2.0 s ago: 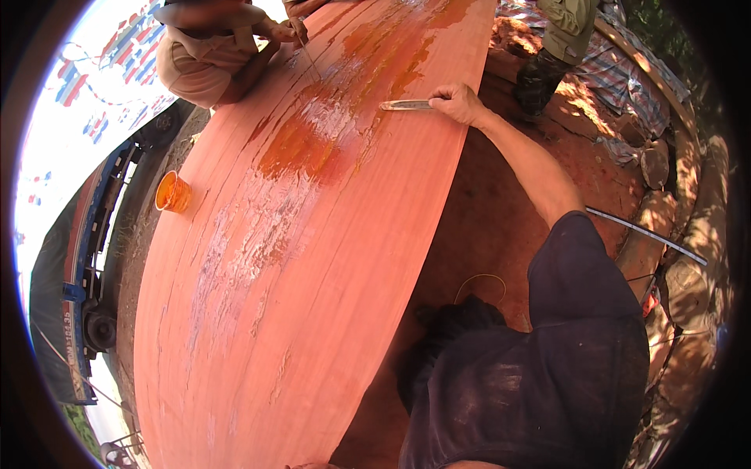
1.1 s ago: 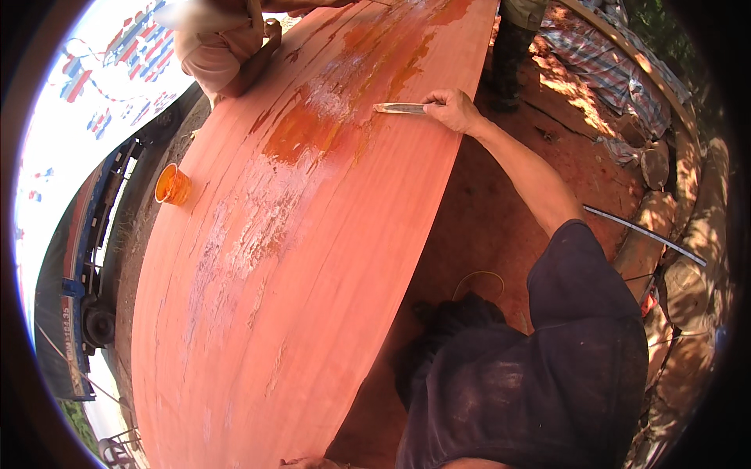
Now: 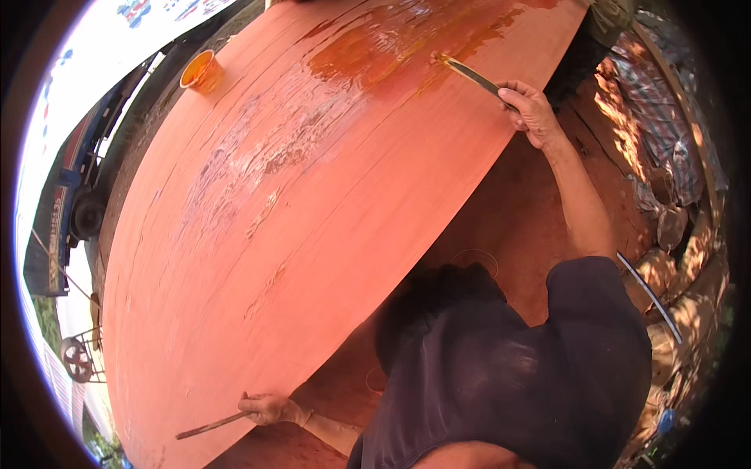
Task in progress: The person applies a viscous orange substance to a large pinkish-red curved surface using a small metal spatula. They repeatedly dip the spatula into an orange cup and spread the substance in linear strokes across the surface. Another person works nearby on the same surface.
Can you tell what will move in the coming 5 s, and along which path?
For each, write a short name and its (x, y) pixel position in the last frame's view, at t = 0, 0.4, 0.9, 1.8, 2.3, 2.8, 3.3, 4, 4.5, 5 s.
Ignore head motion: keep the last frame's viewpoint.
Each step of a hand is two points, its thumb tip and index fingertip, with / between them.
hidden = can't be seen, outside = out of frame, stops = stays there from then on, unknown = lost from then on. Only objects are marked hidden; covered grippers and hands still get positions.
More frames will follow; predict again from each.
light bamboo spatula: (475, 79) (388, 228) (348, 249) (337, 259) (333, 263) (335, 262) (330, 274) (329, 255) (314, 284) (312, 280)
dark brown flat stick: (216, 424) (218, 426) (218, 416) (216, 397) (216, 399) (216, 400) (214, 402) (217, 403) (241, 393) (232, 396)
left hand: (236, 405)/(244, 391) (237, 404)/(247, 391) (241, 398)/(254, 386) (250, 390)/(266, 380) (249, 393)/(262, 381) (249, 393)/(262, 381) (246, 392)/(261, 381) (247, 394)/(263, 383) (262, 379)/(264, 376) (258, 376)/(261, 371)
right hand: (502, 92)/(495, 90) (425, 225)/(413, 222) (377, 264)/(374, 249) (363, 280)/(361, 266) (362, 284)/(355, 269) (362, 290)/(356, 277) (358, 300)/(350, 289) (360, 283)/(355, 272) (343, 298)/(340, 288) (340, 294)/(337, 288)

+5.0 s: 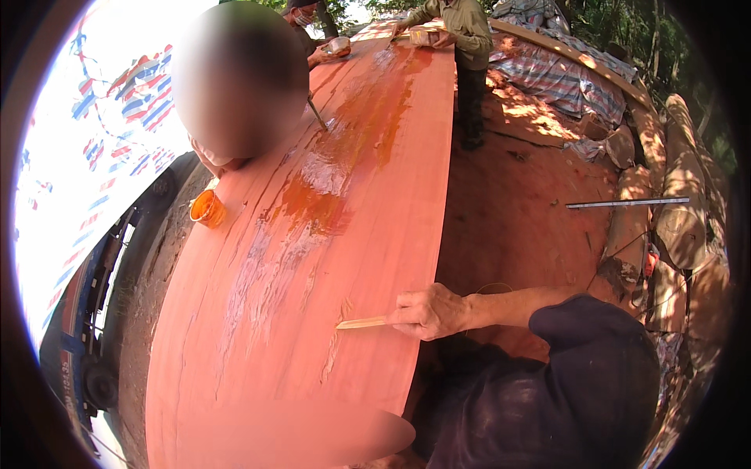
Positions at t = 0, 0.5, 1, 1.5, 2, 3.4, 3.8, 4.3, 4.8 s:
light bamboo spatula: (370, 322) (381, 284) (364, 257) (316, 215) (304, 207) (280, 252) (277, 265) (272, 274) (269, 261)
left hand: (353, 454)/(354, 450) (355, 466)/(365, 450) (355, 466)/(366, 452) outside/(368, 461) outside/(371, 466) outside/(372, 464) outside/(374, 461) stops
right hand: (397, 322)/(392, 319) (411, 285)/(399, 283) (395, 245)/(382, 249) (327, 197)/(328, 200) (311, 185)/(312, 189) (284, 226)/(287, 229) (278, 239)/(281, 242) (273, 247)/(276, 251) (270, 235)/(273, 239)

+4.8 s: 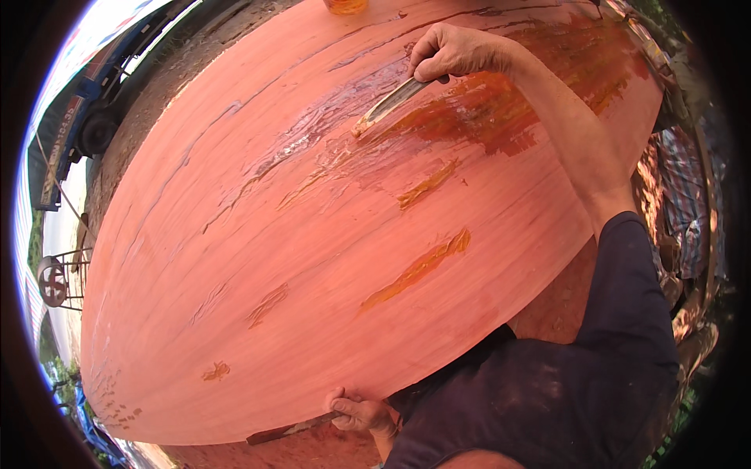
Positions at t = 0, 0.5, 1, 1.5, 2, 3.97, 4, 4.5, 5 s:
light bamboo spatula: (391, 103) (372, 130) (382, 116) (385, 111) (367, 141) (495, 254) (495, 255) (501, 249) (478, 272)
dark brown flat stick: (292, 429) (294, 428) (298, 425) (301, 425) (299, 424) (272, 413) stops
left hand: (329, 403)/(339, 388) (331, 402)/(343, 388) (331, 400)/(343, 388) (334, 400)/(343, 387) (333, 399)/(343, 386) (318, 395)/(328, 378) stops
right hand: (420, 78)/(417, 83) (402, 104)/(396, 108) (411, 98)/(407, 101) (416, 95)/(410, 96) (402, 121)/(396, 122) (513, 290)/(513, 278) (512, 292)/(511, 280) (521, 279)/(519, 268) (492, 306)/(494, 293)

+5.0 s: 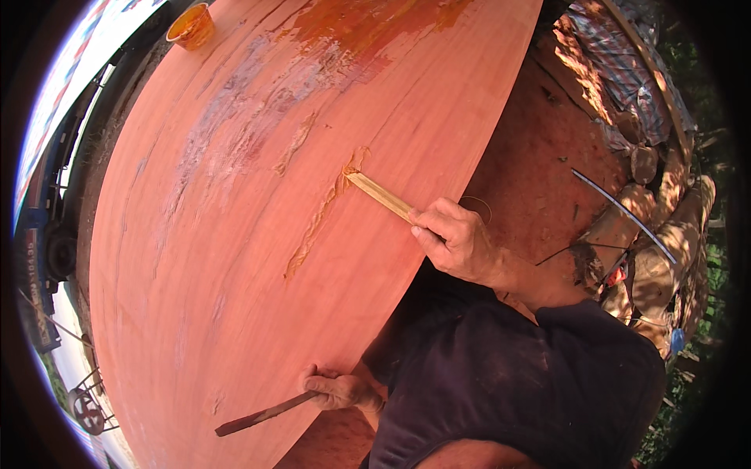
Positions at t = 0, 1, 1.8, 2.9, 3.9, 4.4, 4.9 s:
light bamboo spatula: (387, 199) (390, 185) (401, 177) (404, 176) (397, 205) (434, 149) (411, 160)
left hand: (299, 382)/(311, 364) (301, 381)/(312, 364) (301, 380)/(309, 363) (303, 380)/(312, 362) (301, 365)/(310, 348) (299, 379)/(307, 363) (300, 379)/(308, 363)
right hand: (420, 227)/(414, 213) (427, 195)/(418, 191) (436, 203)/(432, 191) (444, 178)/(433, 176) (434, 215)/(423, 211) (467, 167)/(454, 169) (440, 187)/(436, 174)

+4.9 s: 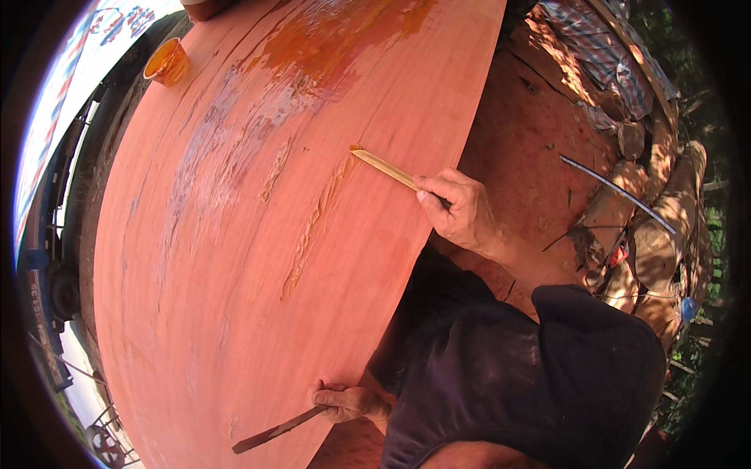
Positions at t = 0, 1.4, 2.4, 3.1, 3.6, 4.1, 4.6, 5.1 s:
light bamboo spatula: (391, 171) (302, 81) (267, 67) (256, 92) (245, 106) (229, 130) (254, 81) (248, 92)
dark brown flat stick: (279, 429) (310, 429) (351, 424) (343, 424) (340, 426) (337, 425) (329, 428) (324, 430)
left hand: (309, 396)/(315, 380) (326, 396)/(332, 382) (341, 397)/(347, 382) (335, 398)/(343, 384) stops
right hand: (422, 195)/(417, 182) (335, 58)/(327, 68) (288, 54)/(288, 54) (278, 83)/(275, 78) (269, 97)/(265, 93) (250, 119)/(248, 117) (276, 74)/(276, 74) (270, 79)/(269, 80)

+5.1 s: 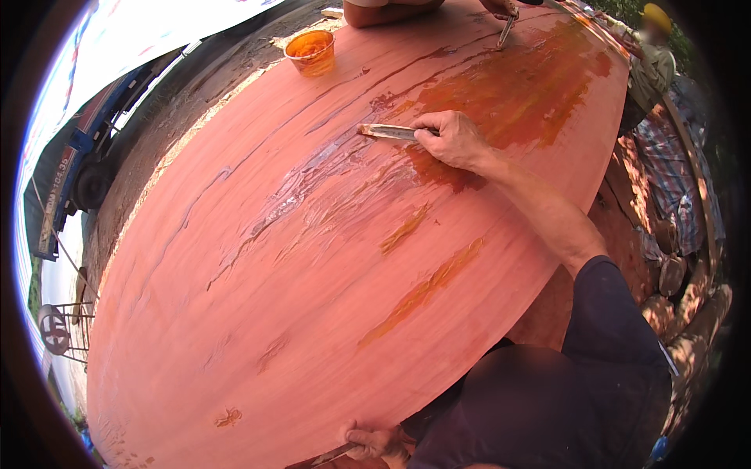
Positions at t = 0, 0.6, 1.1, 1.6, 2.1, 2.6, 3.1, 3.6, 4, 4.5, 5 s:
light bamboo spatula: (392, 131) (406, 130) (420, 124) (418, 134) (399, 130) (386, 134) (392, 144) (401, 129) (390, 142) (382, 154) (371, 150)
right hand: (420, 132)/(415, 130) (438, 140)/(427, 130) (449, 135)/(437, 125) (450, 147)/(441, 136) (427, 138)/(420, 129) (415, 143)/(404, 134) (427, 156)/(412, 145) (428, 144)/(418, 131) (420, 155)/(411, 141) (409, 169)/(400, 157) (400, 168)/(388, 156)

